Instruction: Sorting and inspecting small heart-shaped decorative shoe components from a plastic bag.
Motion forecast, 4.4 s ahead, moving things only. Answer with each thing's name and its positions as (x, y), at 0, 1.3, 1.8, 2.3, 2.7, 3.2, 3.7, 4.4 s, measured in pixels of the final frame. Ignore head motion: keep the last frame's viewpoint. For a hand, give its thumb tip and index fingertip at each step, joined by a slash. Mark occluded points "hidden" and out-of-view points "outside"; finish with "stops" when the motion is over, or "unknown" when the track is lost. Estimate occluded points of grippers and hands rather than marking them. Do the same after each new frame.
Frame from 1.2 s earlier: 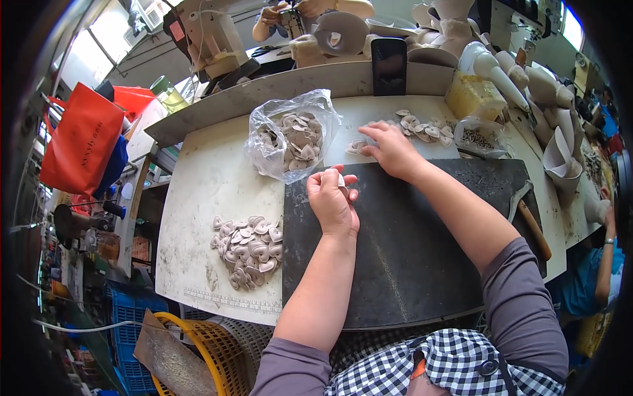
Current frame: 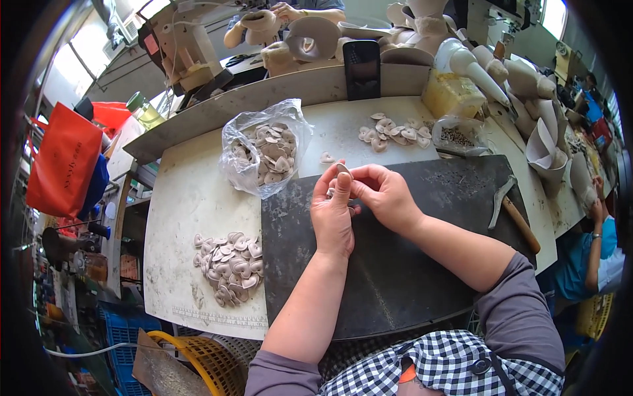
handful of beige heart pieces: (333, 188) (363, 195) (359, 195) (344, 192) (319, 188) (336, 193) (308, 180) (263, 147)
beige heart piece: (378, 116) (378, 116) (378, 116) (378, 116) (378, 116) (344, 136) hidden hidden
beige heart piece: (366, 133) (366, 133) (362, 138) (372, 150) (308, 181) hidden hidden hidden
left hand: (343, 173)/(339, 164) (381, 189)/(374, 175) (370, 187)/(361, 175) (358, 179)/(354, 177) (326, 170)/(320, 167) (336, 177)/(332, 168) (310, 162)/(300, 156) (279, 140)/(273, 128)
right hand: (350, 183)/(348, 176) (392, 179)/(374, 176) (364, 140)/(366, 132) (382, 147)/(376, 143) (339, 158)/(335, 157) (351, 136)/(353, 134) (380, 187)/(372, 172) (396, 156)/(394, 139)

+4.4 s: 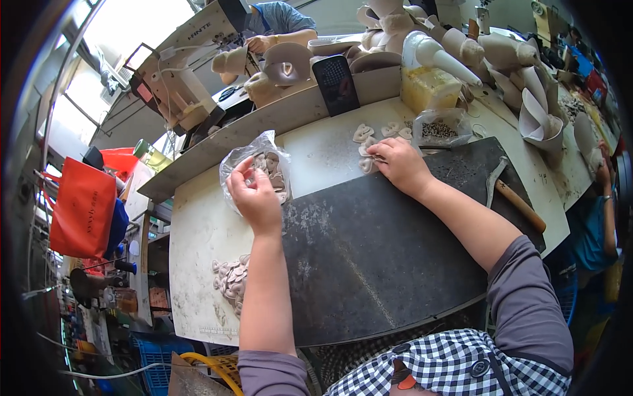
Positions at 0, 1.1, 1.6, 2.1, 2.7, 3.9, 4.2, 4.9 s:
handful of beige heart pieces: hidden hidden (343, 194) (328, 196) (339, 208) (330, 198) (331, 197) (340, 203)
pair of beige heart pieces: hidden hidden hidden hidden hidden (356, 136) (356, 136) (340, 160)
left hand: (264, 170)/(257, 160) (325, 184)/(330, 188) (357, 185)/(349, 175) (338, 182)/(333, 176) (335, 185)/(326, 188) (337, 182)/(331, 173) (331, 182)/(327, 185) (332, 188)/(330, 183)
right hand: (377, 162)/(372, 146) (365, 168)/(363, 154) (357, 182)/(357, 181) (359, 176)/(355, 165) (366, 144)/(363, 128) (360, 150)/(361, 141) (349, 187)/(344, 178) (349, 167)/(340, 155)

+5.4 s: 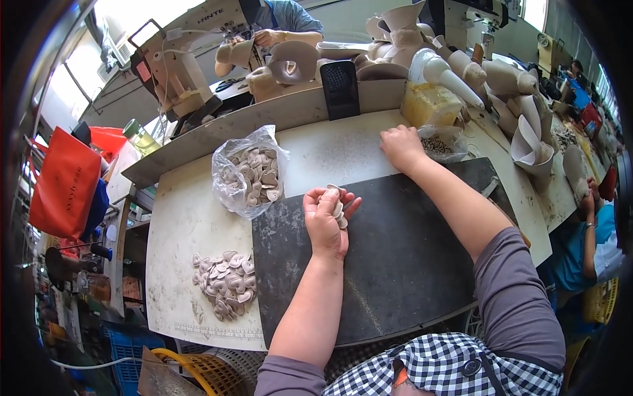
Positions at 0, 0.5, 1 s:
left hand: (334, 191)/(326, 187) (336, 185)/(332, 179) (348, 187)/(338, 179)
right hand: (383, 144)/(386, 140) (348, 189)/(342, 179) (396, 165)/(392, 158)

